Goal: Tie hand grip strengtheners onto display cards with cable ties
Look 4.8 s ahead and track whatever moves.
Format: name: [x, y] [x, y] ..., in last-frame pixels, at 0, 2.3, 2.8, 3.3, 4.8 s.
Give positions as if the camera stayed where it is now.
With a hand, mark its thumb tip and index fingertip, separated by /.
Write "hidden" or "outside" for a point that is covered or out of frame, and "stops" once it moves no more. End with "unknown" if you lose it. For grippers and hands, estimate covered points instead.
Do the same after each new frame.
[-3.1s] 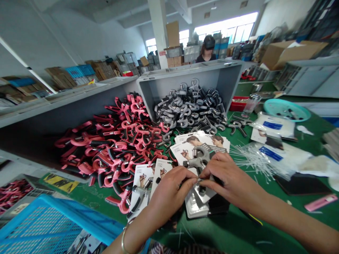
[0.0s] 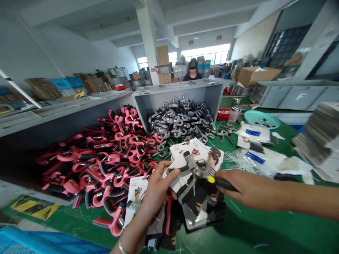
yellow-handled cutting pliers: [216, 181] hidden hidden hidden [235, 214]
grey crate of pink grips: [69, 145] [69, 145] [84, 142] [101, 129] [101, 129]
left hand: [179, 169]/[176, 167] [70, 199]/[53, 202] [81, 178]/[49, 193] [71, 193]/[68, 189] unknown

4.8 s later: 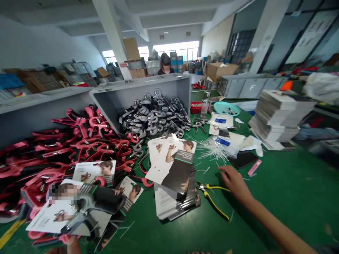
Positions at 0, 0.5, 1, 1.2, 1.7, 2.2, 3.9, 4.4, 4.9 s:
carded grey grip strengthener: hidden hidden [136, 183] [130, 174] stops
carded pink grip strengthener: [123, 201] [116, 193] [110, 186] stops
printed display card: [172, 168] [172, 168] [172, 168] [173, 168] [166, 173] [152, 170] [144, 197] [143, 194] [142, 191]
white cable tie: hidden hidden [204, 145] [200, 146] [197, 138] [198, 137] [121, 183] [122, 187] [123, 187]
right hand: [222, 173]/[217, 170] [213, 151]/[214, 151] [209, 147]/[209, 148] [204, 146]/[204, 148] [201, 143]/[200, 148] [200, 144]/[199, 147] [123, 184]/[124, 187] [128, 185]/[126, 187] [131, 189]/[126, 190]

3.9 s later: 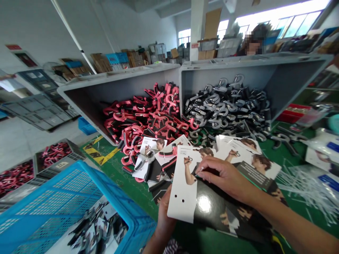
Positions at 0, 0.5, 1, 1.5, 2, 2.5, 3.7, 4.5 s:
printed display card: [199, 189] [202, 187] [205, 185] [209, 183] [218, 169] [207, 162] [212, 187] [211, 188]
white cable tie: [196, 170] [194, 173] [199, 176] [252, 168] hidden hidden hidden hidden
white cable tie: hidden hidden hidden hidden [278, 168] [304, 156] [222, 156] [200, 161]
right hand: [199, 172]/[198, 176] [200, 175]/[198, 176] [206, 182]/[200, 181] [273, 169]/[264, 161] [269, 172]/[271, 168] [307, 153]/[297, 151] [215, 157]/[208, 154] [203, 162]/[201, 164]

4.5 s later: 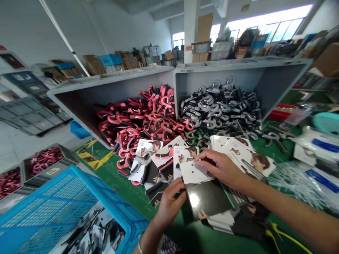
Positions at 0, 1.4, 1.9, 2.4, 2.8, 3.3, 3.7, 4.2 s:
printed display card: [207, 187] [218, 191] [232, 189] [244, 187] stops
white cable tie: [195, 162] [197, 167] [208, 178] [219, 190] stops
grey hand grip strengthener: hidden hidden hidden hidden [310, 119] [234, 136] [235, 153] [234, 174]
left hand: [189, 193]/[194, 190] [192, 162]/[192, 157] unknown
right hand: [198, 162]/[196, 164] [200, 169]/[196, 168] [251, 135]/[250, 134] [239, 142]/[238, 139] [326, 129]/[303, 138] [263, 158]/[259, 157] [252, 163]/[261, 163] [254, 190]/[246, 183]

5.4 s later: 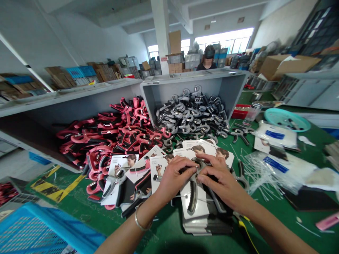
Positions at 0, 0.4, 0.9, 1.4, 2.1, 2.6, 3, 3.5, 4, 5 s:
printed display card: [202, 194] [202, 194] [202, 194] [202, 194] [202, 194] [202, 194] [202, 194] [202, 194] [202, 194] [197, 180]
white cable tie: hidden hidden hidden hidden hidden [188, 191] [196, 191] [202, 187] [200, 187] [194, 187]
grey hand grip strengthener: [198, 178] [198, 178] [197, 179] [198, 180] [193, 178] [192, 178] [198, 174] [200, 171] [200, 172] [198, 168]
left hand: [197, 169]/[199, 168] [197, 169]/[200, 169] [198, 171]/[199, 175] [196, 169]/[196, 170] [191, 208]/[182, 191] [183, 192]/[184, 189] [187, 197]/[187, 191] [197, 193]/[199, 189] [194, 191]/[195, 190] [196, 202]/[190, 180]
right hand: [200, 176]/[201, 182] [200, 175]/[201, 182] [200, 174]/[201, 180] [200, 178]/[198, 173] [200, 202]/[201, 200] [197, 194]/[200, 199] [206, 190]/[205, 193] [208, 188]/[211, 194] [206, 188]/[207, 195] [199, 185]/[199, 188]

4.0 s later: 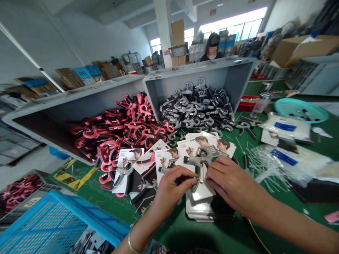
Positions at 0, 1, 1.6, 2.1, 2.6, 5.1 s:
yellow-handled cutting pliers: [252, 226] [252, 226] [252, 226] [252, 219] hidden [208, 164]
printed display card: [201, 171] [198, 169] [205, 166] [209, 163] [208, 164] [202, 168]
left hand: [196, 180]/[197, 179] [197, 190]/[191, 169] [193, 174]/[194, 166] [193, 171]/[188, 156] [194, 170]/[195, 160] unknown
right hand: [208, 177]/[208, 184] [200, 174]/[200, 176] [204, 180]/[204, 184] [257, 234]/[255, 208] unknown

